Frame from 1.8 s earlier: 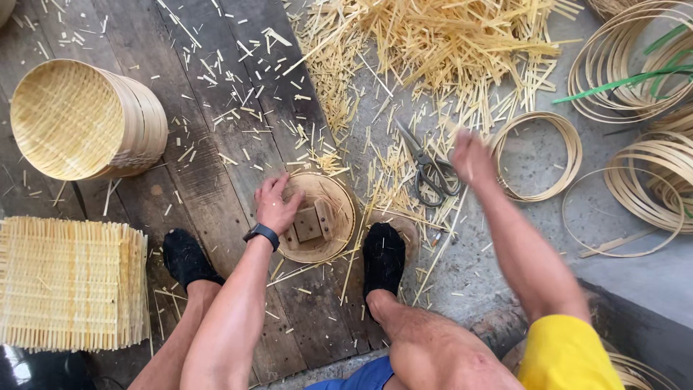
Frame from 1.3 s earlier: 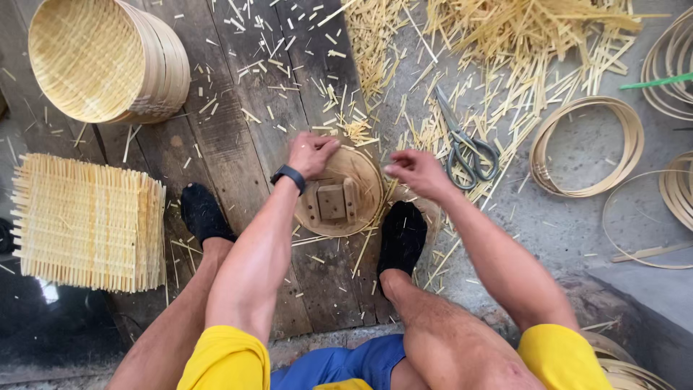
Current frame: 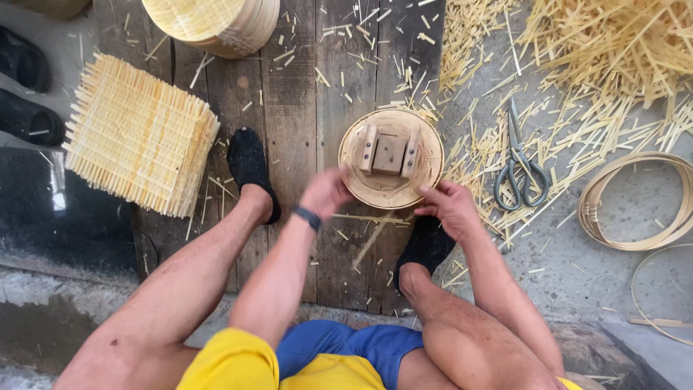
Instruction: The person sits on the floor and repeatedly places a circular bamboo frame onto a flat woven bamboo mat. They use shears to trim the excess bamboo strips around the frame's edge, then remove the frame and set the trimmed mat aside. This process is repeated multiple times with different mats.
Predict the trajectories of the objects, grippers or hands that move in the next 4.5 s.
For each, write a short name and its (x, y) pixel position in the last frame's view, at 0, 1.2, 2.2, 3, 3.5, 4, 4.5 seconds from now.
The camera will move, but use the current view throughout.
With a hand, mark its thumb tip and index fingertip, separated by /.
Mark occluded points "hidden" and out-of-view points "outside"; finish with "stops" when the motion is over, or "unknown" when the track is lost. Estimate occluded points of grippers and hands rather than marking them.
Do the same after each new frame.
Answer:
round wooden mold with handle: (391, 157) (413, 130) (508, 119) (509, 141) (509, 141) (501, 126) (377, 122)
round woven bamboo tray: (391, 157) (392, 113) (352, 101) outside outside outside outside
left hand: (343, 168)/(352, 166) (372, 125)/(373, 109) (368, 158)/(368, 140) (208, 15)/(214, 0) (223, 12)/outside (394, 157)/(392, 141) (335, 108)/(334, 98)
right hand: (426, 186)/(423, 183) (397, 147)/(431, 123) (478, 136)/(515, 107) (429, 192)/(430, 189) (434, 187)/(437, 180) (486, 130)/(535, 98) (417, 130)/(411, 132)

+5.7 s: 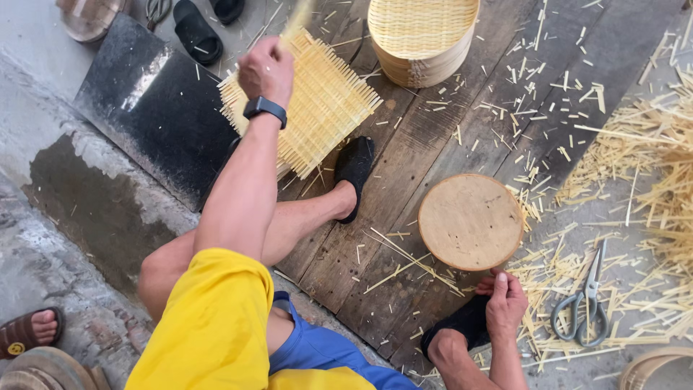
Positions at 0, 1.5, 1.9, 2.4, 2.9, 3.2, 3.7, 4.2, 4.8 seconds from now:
woven bamboo mat: (295, 27) (434, 210) (428, 207) (427, 208) (458, 221) stops
thin bamboo hoop: hidden outside outside outside (682, 347) (580, 242) (587, 233) (486, 226) (479, 205)
thin bamboo hoop: hidden outside outside outside (651, 344) (682, 384) outside stops
left hand: (277, 52)/(282, 45) (406, 198)/(400, 184) (402, 195)/(390, 173) (404, 197)/(393, 170) (583, 344)/(604, 311) (544, 209)/(557, 221) (507, 243)/(516, 250) (461, 153)/(455, 172) (425, 160)/(430, 169)
right hand: (501, 278)/(492, 275) (601, 362)/(637, 380) outside outside (653, 378)/(653, 375) outside outside/(661, 269) (589, 225)/(558, 219) (525, 241)/(535, 236)

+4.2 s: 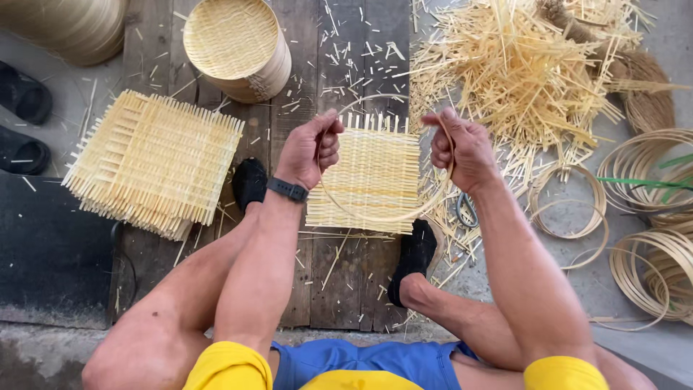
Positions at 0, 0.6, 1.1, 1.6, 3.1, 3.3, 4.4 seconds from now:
thin bamboo hoop: (384, 158) (373, 146) (367, 176) (366, 178) (372, 174) (373, 176) hidden
metal shears with gray handles: (466, 208) (466, 208) (466, 208) (466, 208) (466, 208) (466, 208) (477, 193)
left hand: (328, 113)/(333, 131) (309, 137)/(318, 141) (324, 173)/(321, 165) (325, 175)/(321, 168) (377, 134)/(374, 136) (375, 130)/(372, 136) (347, 204)/(349, 184)
right hand: (449, 110)/(428, 119) (422, 151)/(427, 142) (409, 178)/(414, 170) (407, 181)/(413, 174) (378, 146)/(389, 134) (384, 136)/(389, 155) (475, 217)/(493, 204)

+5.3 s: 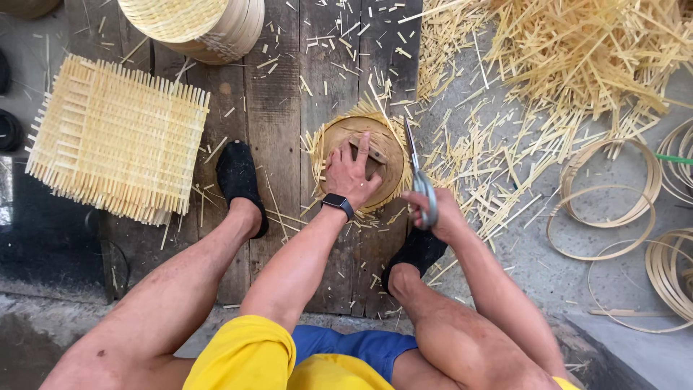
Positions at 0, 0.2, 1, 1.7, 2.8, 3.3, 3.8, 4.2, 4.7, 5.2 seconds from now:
round wooden mold with handle: (361, 160) (362, 160) (377, 166) (373, 170) (365, 170) (369, 164) (373, 163) (377, 168) (376, 174) (378, 176)
woven bamboo mat: (361, 160) (362, 160) (377, 166) (373, 170) (365, 170) (369, 164) (373, 163) (377, 168) (376, 174) (379, 176)
metal shears with gray handles: (419, 179) (456, 180) (439, 159) (435, 156) (444, 159) (442, 161) (443, 160) (448, 158) (438, 154) (435, 152)
left hand: (377, 175)/(367, 129) (378, 178)/(365, 125) (402, 191)/(391, 142) (390, 189)/(371, 136) (398, 175)/(348, 138) (394, 181)/(376, 133) (391, 179)/(356, 132) (388, 193)/(372, 137) (376, 208)/(389, 148) (396, 200)/(387, 141)
right hand: (404, 192)/(411, 199) (435, 195)/(450, 204) (459, 167)/(468, 165) (445, 174)/(465, 164) (453, 172)/(469, 167) (457, 167)/(469, 168) (454, 170)/(470, 164) (461, 169)/(474, 165) (449, 171)/(470, 164) (447, 170)/(466, 157)

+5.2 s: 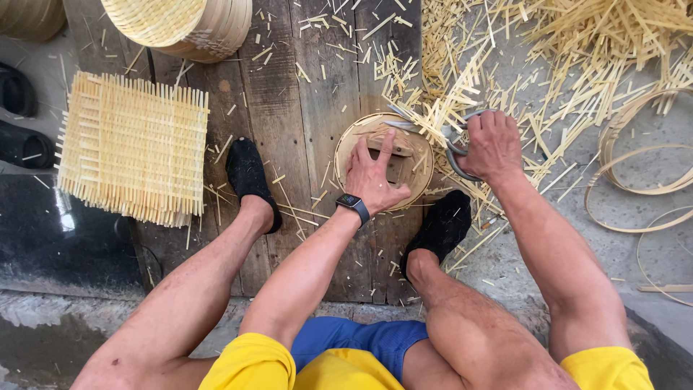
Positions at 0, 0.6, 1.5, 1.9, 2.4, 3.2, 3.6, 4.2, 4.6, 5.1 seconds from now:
round wooden mold with handle: (383, 161) (380, 165) (390, 165) (381, 150) (371, 148) (386, 139) (407, 162) (391, 154) (366, 181) (366, 181)
woven bamboo mat: (383, 161) (380, 166) (393, 164) (387, 148) (379, 145) (402, 118) (304, 117) (322, 138) (356, 137) (364, 92)
metal shears with gray handles: (444, 130) (516, 114) stops
left hand: (404, 185)/(389, 125) (367, 120)/(360, 120) (351, 157)/(348, 154) (360, 174)/(367, 173) (363, 181)/(368, 177) (394, 142)/(384, 114) (252, 98)/(276, 104) (269, 95)/(282, 99) (321, 86)/(326, 88) (350, 159)/(363, 142)
right hand: (460, 148)/(480, 132) (462, 164)/(471, 160) (434, 169)/(436, 169) (425, 178)/(421, 179) (410, 178)/(410, 180) (401, 163)/(421, 135) (459, 169)/(438, 148) (450, 167)/(442, 149) (422, 165)/(417, 152) (432, 174)/(430, 167)

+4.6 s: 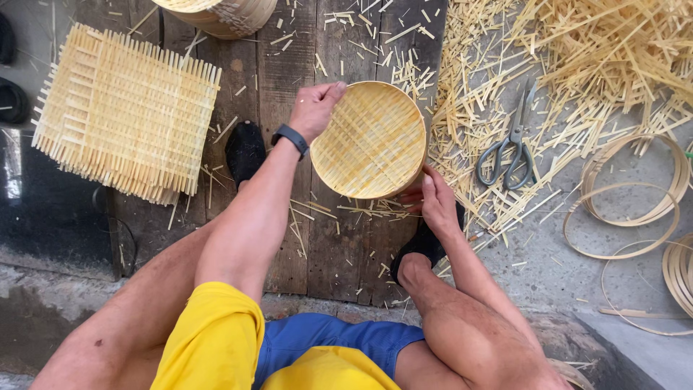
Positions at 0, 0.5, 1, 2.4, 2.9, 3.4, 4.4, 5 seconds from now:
woven bamboo mat: (368, 140) (385, 97) outside hidden hidden hidden hidden hidden
woven bamboo mat: (128, 110) (128, 110) (128, 110) (381, 138) (374, 126) (351, 133) (377, 142) (377, 142)
thin bamboo hoop: (622, 220) (622, 220) (622, 220) (622, 220) (622, 220) (644, 233) (521, 136) (436, 205)
left hand: (344, 83)/(347, 86) (359, 161)/(375, 146) outside (385, 216)/(405, 191) (325, 135)/(317, 123) (310, 140)/(289, 122) (460, 105)/(478, 107) (404, 120)/(393, 151)
right hand: (426, 177)/(422, 164) (432, 188)/(430, 181) (431, 187)/(429, 180) (433, 155)/(436, 148) (433, 149)/(445, 143) (555, 218)/(571, 216) (478, 210)/(484, 192) (412, 137)/(466, 148)

